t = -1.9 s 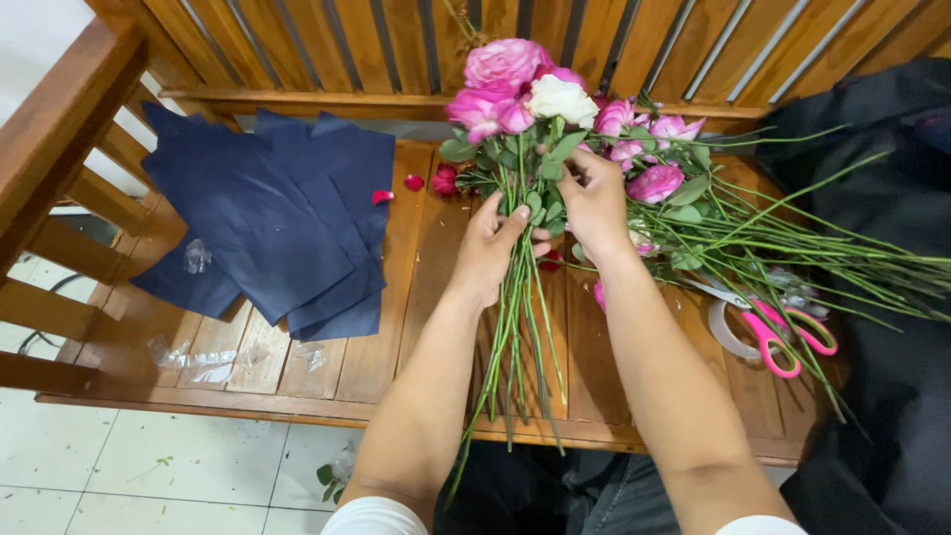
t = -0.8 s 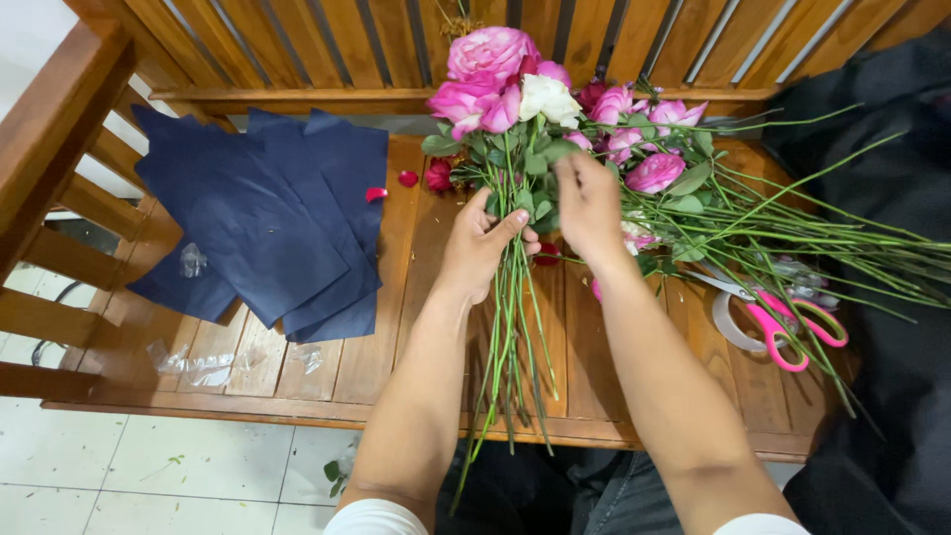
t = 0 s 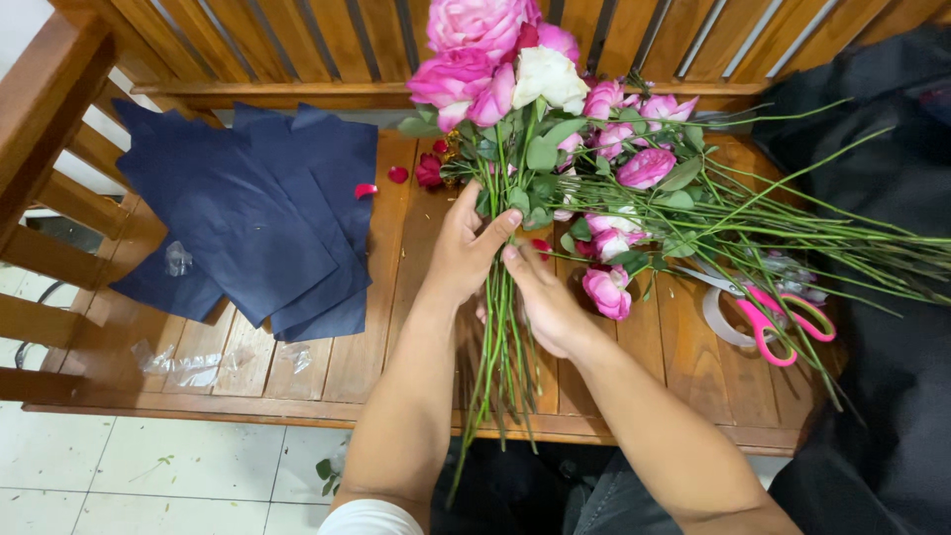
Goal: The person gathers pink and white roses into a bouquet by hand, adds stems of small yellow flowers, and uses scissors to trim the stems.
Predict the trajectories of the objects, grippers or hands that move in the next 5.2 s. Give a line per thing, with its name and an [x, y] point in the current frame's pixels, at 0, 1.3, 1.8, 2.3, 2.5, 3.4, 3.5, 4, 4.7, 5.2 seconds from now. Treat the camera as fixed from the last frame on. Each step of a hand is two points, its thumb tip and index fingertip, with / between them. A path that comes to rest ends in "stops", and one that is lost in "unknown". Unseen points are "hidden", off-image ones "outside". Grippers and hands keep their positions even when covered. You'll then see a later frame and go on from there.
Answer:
bouquet of pink and white roses: [502, 171] [504, 186] [504, 188] [507, 186] [506, 182] [516, 178] [522, 180] [557, 204] stops
pink rose: [606, 291] [606, 291] [606, 291] [625, 207] [650, 279] [833, 257] [751, 144] [648, 69] [672, 83] [648, 84]
left hand: [516, 211]/[508, 171] [528, 233]/[523, 198] [517, 233]/[517, 198] [523, 230]/[518, 197] [522, 233]/[518, 195] [528, 249]/[526, 205] [532, 255]/[532, 201] [566, 269]/[570, 230] [569, 258]/[537, 207] [591, 256]/[551, 216]
right hand: [508, 246]/[508, 239] [519, 254]/[503, 270] [679, 268]/[661, 251] [739, 201]/[720, 187] [784, 212]/[766, 189] [820, 254]/[850, 223] [692, 209]/[706, 185] [588, 194]/[588, 193] [591, 193]/[594, 192] [579, 196]/[582, 201]

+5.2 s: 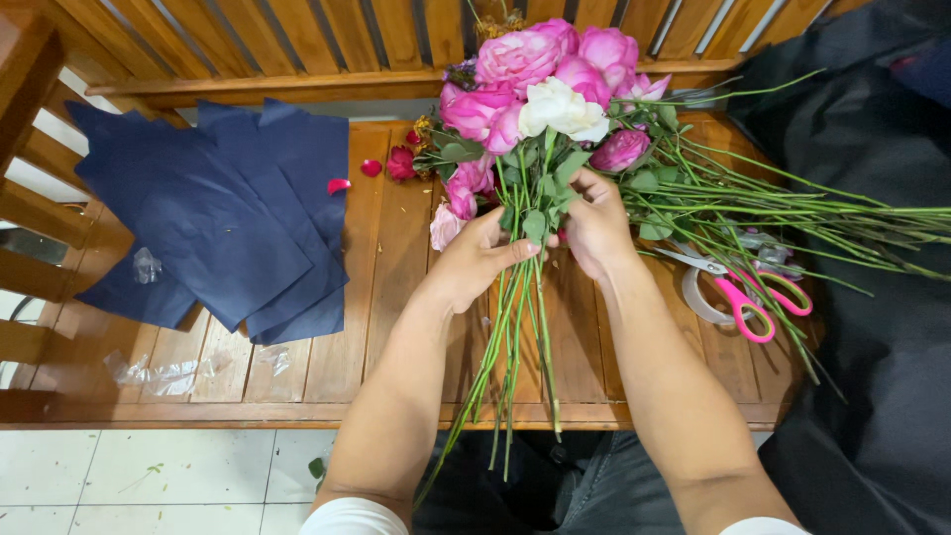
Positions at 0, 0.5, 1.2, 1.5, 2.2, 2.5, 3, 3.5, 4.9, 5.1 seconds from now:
bouquet of pink and white roses: [528, 190] [507, 177] [426, 166] [406, 160] [402, 154] [400, 149] [386, 196] [392, 235] [537, 267] [535, 274]
red rose: hidden hidden [491, 188] [491, 188] [501, 193] [520, 159] [485, 57] [824, 104] outside outside
left hand: [560, 240]/[522, 201] [514, 229]/[518, 203] [454, 192]/[450, 184] [428, 184]/[423, 172] [435, 183]/[428, 166] [432, 182]/[426, 164] [429, 257]/[420, 233] [456, 300]/[448, 281] [531, 382]/[530, 337] [531, 388]/[531, 342]
right hand: [550, 179]/[553, 185] [566, 197]/[549, 195] [577, 207]/[573, 196] [581, 206]/[575, 201] [593, 206]/[607, 189] [602, 172]/[609, 170] [610, 97]/[583, 88] [705, 78]/[689, 76] [604, 234]/[605, 231] [594, 247]/[600, 239]

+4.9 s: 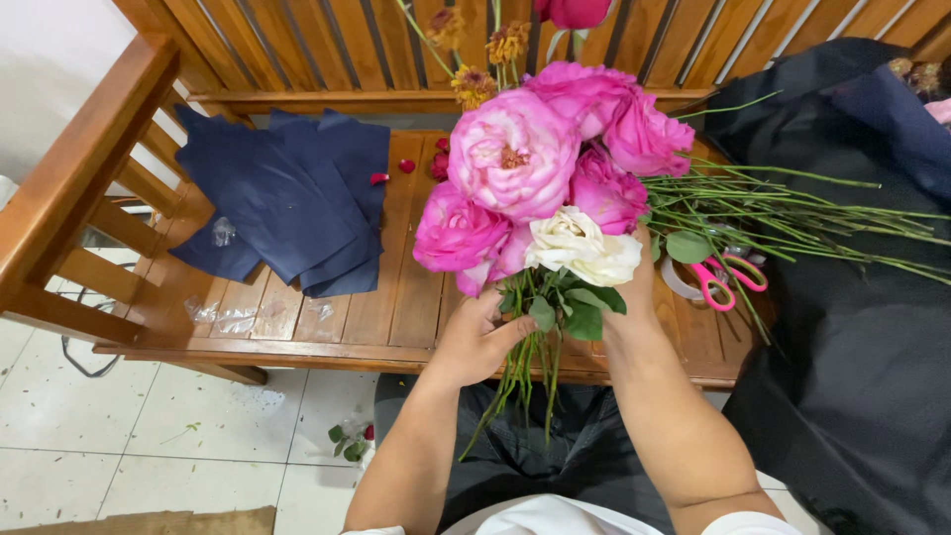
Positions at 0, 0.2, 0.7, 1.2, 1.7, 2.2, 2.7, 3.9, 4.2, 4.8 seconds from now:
bouquet of pink and white roses: [538, 230] [536, 232] [507, 221] [513, 230] [520, 228] [523, 234] [525, 233] [524, 231] [534, 228] [537, 235]
red rose: [572, 12] [527, 30] [680, 190] [512, 190] [531, 209] [517, 211] [492, 233] hidden hidden hidden
left hand: [530, 320]/[531, 285] [529, 321]/[531, 286] [518, 295]/[513, 256] [519, 308]/[523, 306] [517, 322]/[527, 282] [526, 330]/[525, 278] [528, 329]/[532, 346] [542, 292]/[541, 308] [541, 296]/[540, 319] [536, 309]/[512, 363]
right hand: [582, 191]/[583, 190] [576, 202]/[581, 197] [622, 255]/[632, 253] [512, 316]/[528, 309] [524, 325]/[558, 264] [524, 337]/[540, 291] [516, 339]/[519, 303] [544, 344]/[565, 279] [597, 239]/[605, 176] [673, 189]/[624, 150]

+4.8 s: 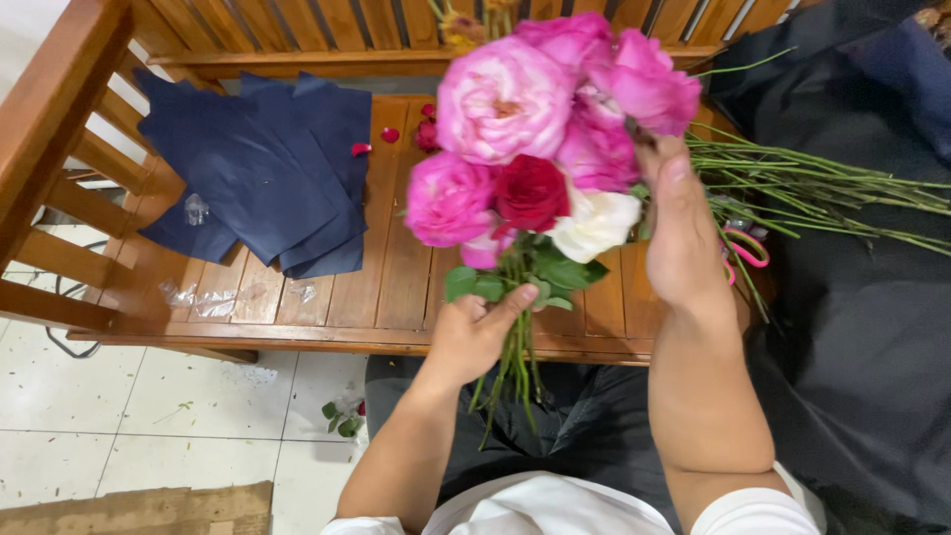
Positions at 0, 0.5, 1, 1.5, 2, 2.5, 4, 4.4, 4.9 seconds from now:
bouquet of pink and white roses: [528, 208] [371, 188] [367, 198] [373, 197] [377, 199] [420, 203] [434, 197] [444, 205] [453, 209]
red rose: hidden [553, 55] [582, 117] [587, 134] [544, 133] [552, 166] [527, 178] [616, 155] [584, 92]
pink rose: hidden [607, 122] [525, 72] [531, 59] [566, 139] [587, 142] [674, 110] stops
left hand: [528, 286]/[502, 343] [410, 254]/[414, 247] [407, 267]/[408, 259] [416, 269]/[418, 263] [421, 273]/[425, 268] [458, 269]/[457, 275] [481, 265]/[477, 273] [493, 269]/[482, 296] [480, 281]/[476, 288]
right hand: [680, 156]/[624, 110] [618, 183]/[617, 166] [652, 149]/[639, 139] [629, 174]/[605, 173] [610, 197]/[590, 191] [588, 213]/[561, 203] [533, 295]/[520, 281] [565, 296]/[556, 283] [496, 337]/[483, 325]

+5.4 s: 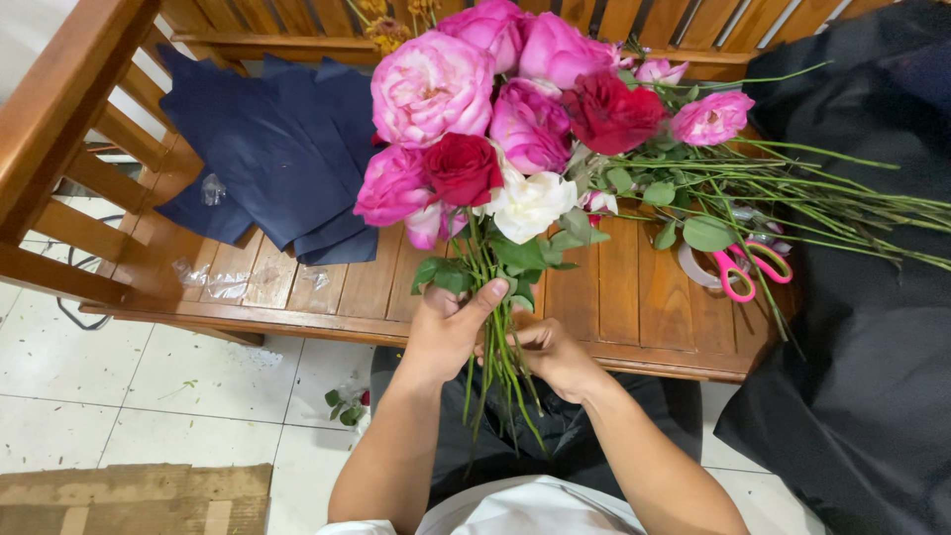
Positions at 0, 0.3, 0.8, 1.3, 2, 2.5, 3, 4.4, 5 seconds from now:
bouquet of pink and white roses: [478, 205] [505, 208] [520, 215] [536, 212] [427, 196] [431, 195] [435, 197] [475, 219] [512, 227]
red rose: [612, 113] [648, 131] [678, 149] [670, 152] hidden hidden hidden hidden hidden
large pink rose: hidden hidden hidden hidden [637, 124] [743, 100] [726, 48] [614, 139] [640, 191]
left hand: [505, 292]/[505, 280] [516, 279]/[507, 305] [505, 305]/[466, 349] [516, 307]/[477, 359] [492, 266]/[489, 301] [474, 271]/[490, 290] [470, 273]/[494, 286] [507, 302]/[485, 359] [516, 317]/[490, 376]
right hand: [498, 348]/[482, 331] [582, 295]/[567, 264] [630, 193]/[631, 176] [620, 190]/[628, 166] [617, 167]/[605, 140] [667, 125]/[669, 131] [712, 65]/[696, 41] [539, 299]/[539, 294] [540, 329]/[539, 313]

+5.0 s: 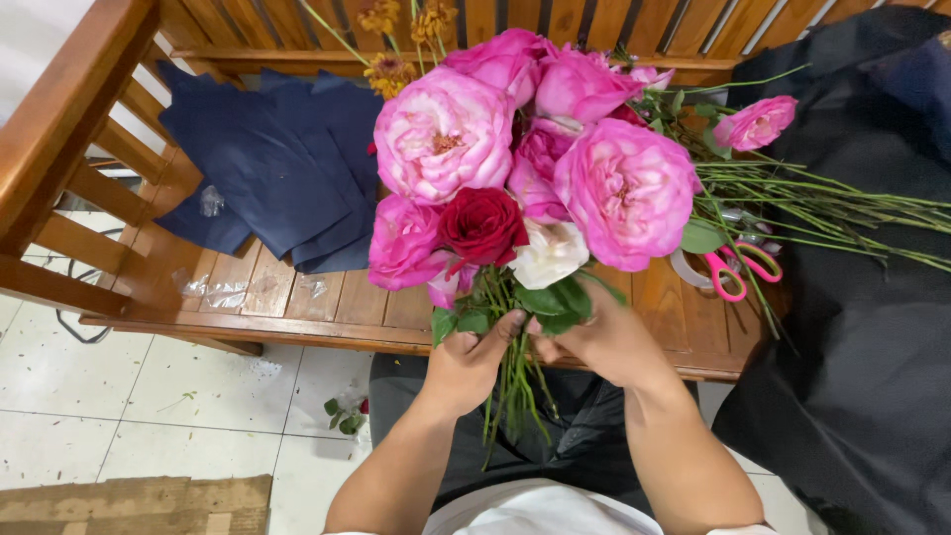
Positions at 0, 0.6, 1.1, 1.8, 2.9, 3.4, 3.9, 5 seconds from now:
bouquet of pink and white roses: [505, 230] [518, 234] [530, 241] [536, 237] [333, 206] [330, 209] [375, 205] [423, 204]
large pink rose: [627, 193] [640, 227] [653, 244] [654, 241] hidden hidden hidden hidden
stem of small yellow flowers: hidden hidden hidden hidden [587, 165] [592, 82] [567, 174] [640, 218]
left hand: [510, 318]/[486, 377] [524, 314]/[533, 344] [528, 345]/[497, 388] [538, 298]/[533, 316] [401, 268]/[401, 256] [401, 271]/[402, 271] [431, 267]/[434, 255] [470, 272]/[480, 270]
right hand: [535, 330]/[533, 314] [547, 335]/[541, 344] [549, 335]/[540, 336] [539, 332]/[528, 313] [628, 174]/[620, 163] [665, 112]/[651, 100] [598, 288]/[589, 279] [601, 358]/[592, 338]

